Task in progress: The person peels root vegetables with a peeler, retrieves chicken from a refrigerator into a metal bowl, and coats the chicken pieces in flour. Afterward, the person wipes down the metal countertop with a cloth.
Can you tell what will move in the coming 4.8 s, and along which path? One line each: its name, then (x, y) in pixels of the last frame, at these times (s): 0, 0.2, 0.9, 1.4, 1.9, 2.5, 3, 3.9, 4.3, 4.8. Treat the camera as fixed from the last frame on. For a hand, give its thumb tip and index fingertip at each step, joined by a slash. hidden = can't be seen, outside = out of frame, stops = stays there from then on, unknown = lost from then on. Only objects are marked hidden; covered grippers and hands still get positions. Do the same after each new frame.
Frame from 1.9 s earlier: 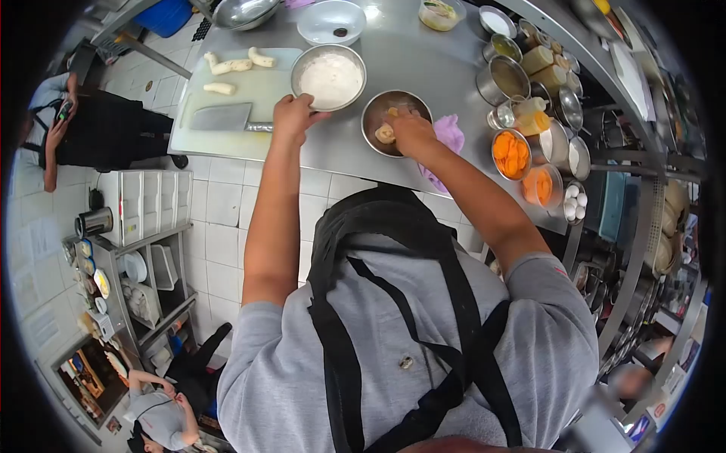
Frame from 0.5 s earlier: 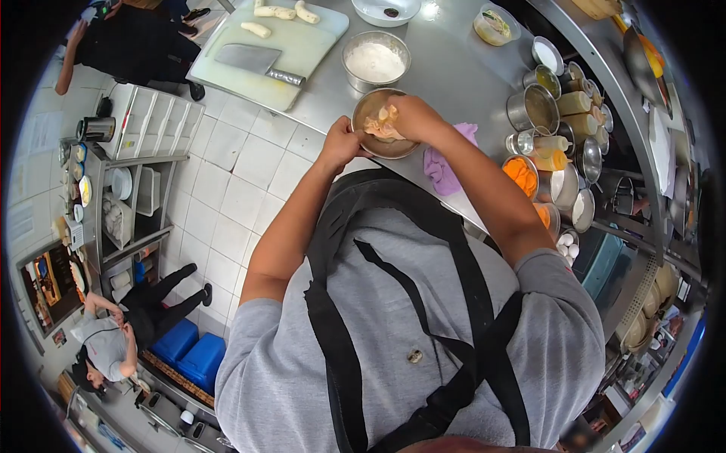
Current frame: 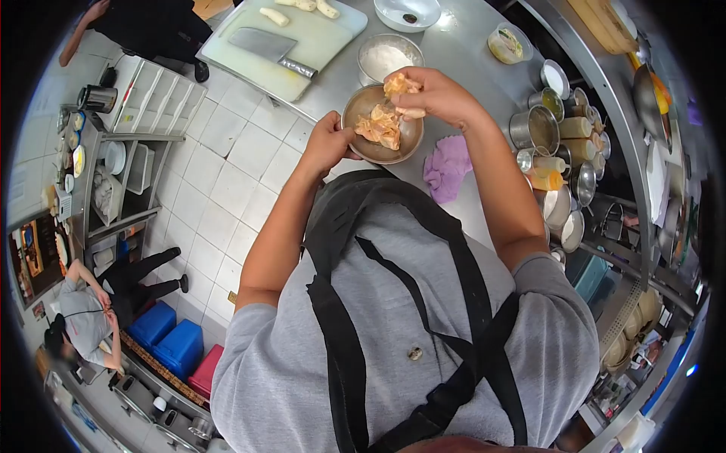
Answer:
metal bowl for chicken: (382, 125) (375, 116) (355, 116) (354, 118) (358, 118) (360, 119) (361, 119) (357, 119) (362, 120) (363, 122)
raw chicken piece: (399, 87) (397, 46) (382, 76) (384, 65) (382, 73) (380, 68) (382, 67) (386, 66) (356, 97) (349, 135)
left hand: (354, 132)/(349, 130) (346, 126)/(341, 125) (332, 131)/(323, 131) (330, 132)/(322, 132) (336, 132)/(327, 132) (336, 132)/(329, 132) (339, 131)/(330, 133) (335, 135)/(328, 134) (339, 135)/(331, 136) (341, 139)/(335, 138)
right hand: (394, 99)/(388, 85) (387, 51)/(384, 44) (375, 71)/(375, 68) (384, 66)/(381, 55) (395, 76)/(379, 79) (384, 71)/(378, 60) (380, 65)/(380, 60) (386, 72)/(383, 63) (362, 103)/(361, 91) (368, 132)/(367, 128)

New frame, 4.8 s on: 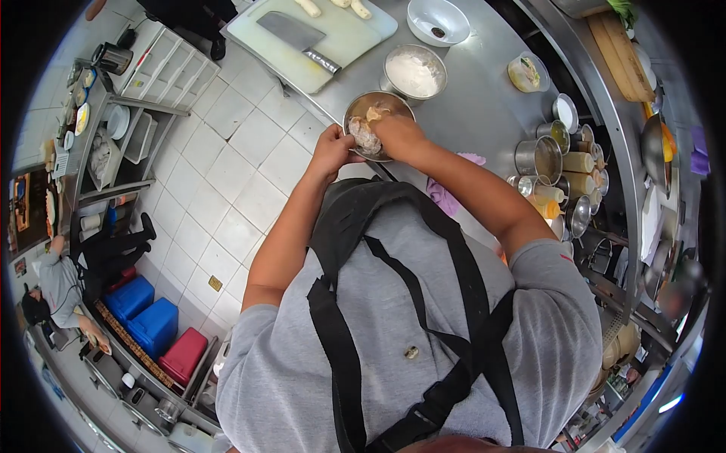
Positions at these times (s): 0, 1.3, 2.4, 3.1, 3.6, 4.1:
raw chicken piece: (378, 117) (403, 81) (402, 79) (402, 77) (397, 74) (406, 70)
right hand: (382, 136)/(381, 132) (415, 80)/(417, 77) (412, 88)/(401, 86) (408, 83)/(404, 73) (403, 85)/(399, 67) (413, 77)/(408, 64)

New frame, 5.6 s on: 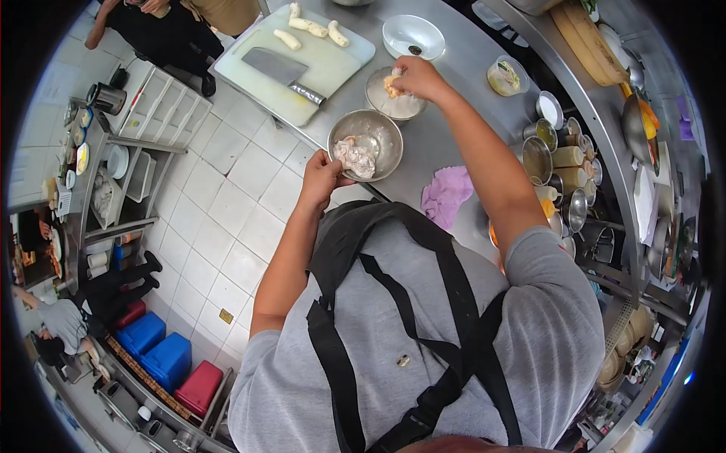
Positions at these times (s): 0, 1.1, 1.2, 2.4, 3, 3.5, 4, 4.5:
metal bowl for chicken: (365, 145) (364, 147) (362, 148) (367, 151) (364, 148) (361, 151) (379, 148) (456, 138)
raw chicken piece: (392, 85) (382, 102) (383, 101) (388, 101) (389, 99) (390, 97) (375, 148) hidden
left hand: (341, 163)/(336, 162) (337, 167)/(333, 166) (336, 168)/(333, 167) (341, 168)/(337, 168) (339, 167)/(336, 167) (336, 169)/(332, 167) (348, 167)/(341, 167) (413, 146)/(410, 142)
right hand: (393, 83)/(394, 73) (383, 107)/(379, 94) (383, 100)/(378, 90) (391, 109)/(385, 96) (391, 111)/(380, 106) (393, 104)/(389, 88) (387, 151)/(378, 139) (475, 124)/(464, 114)

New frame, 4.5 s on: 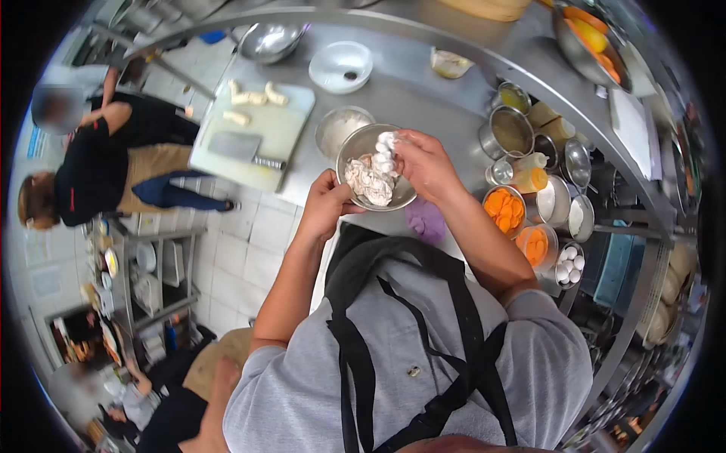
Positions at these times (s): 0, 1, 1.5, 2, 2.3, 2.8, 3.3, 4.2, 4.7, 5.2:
metal container of flour: (344, 133) (344, 133) (344, 133) (344, 133) (344, 133) (344, 133) (344, 133) (350, 241) (314, 235) hidden
metal bowl for chicken: (377, 168) hidden hidden hidden (329, 30) stops
left hand: (353, 186)/(350, 183) (373, 20)/(380, 17) (319, 27)/(323, 27) (241, 64)/(248, 62) unknown
right hand: (396, 142)/(383, 135) (444, 298)/(438, 285) (436, 276)/(430, 265) (413, 273)/(406, 263) (409, 320)/(403, 308) (396, 396)/(394, 388) (409, 410)/(409, 401) (422, 381)/(418, 373) (400, 340)/(397, 335) (406, 307)/(403, 305)

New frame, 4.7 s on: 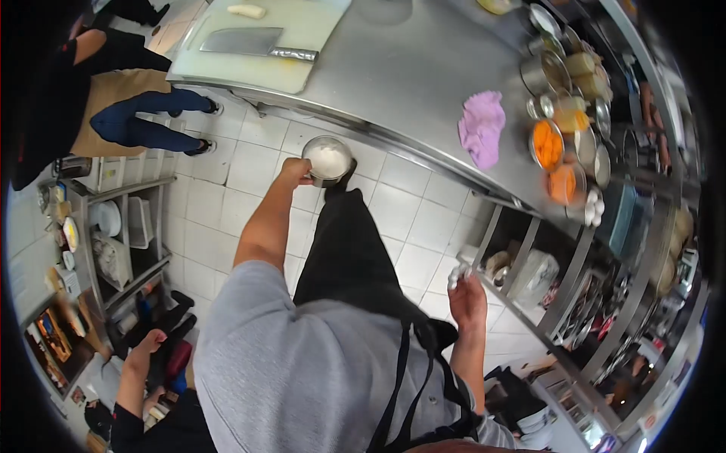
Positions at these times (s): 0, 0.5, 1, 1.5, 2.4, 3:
purple cleaning cloth: (481, 128) (481, 128) (481, 128) (446, 70) (376, 91) (514, 156)
left hand: (308, 166)/(310, 167) (327, 127)/(331, 128) (466, 178)/(461, 167) (472, 91)/(470, 63) (410, 105)/(402, 74) (532, 185)/(536, 165)
right hand: (471, 274)/(464, 269) (446, 241)/(441, 239) (448, 274)/(442, 271) (460, 295)/(453, 288) (480, 280)/(473, 274) (454, 339)/(454, 331)

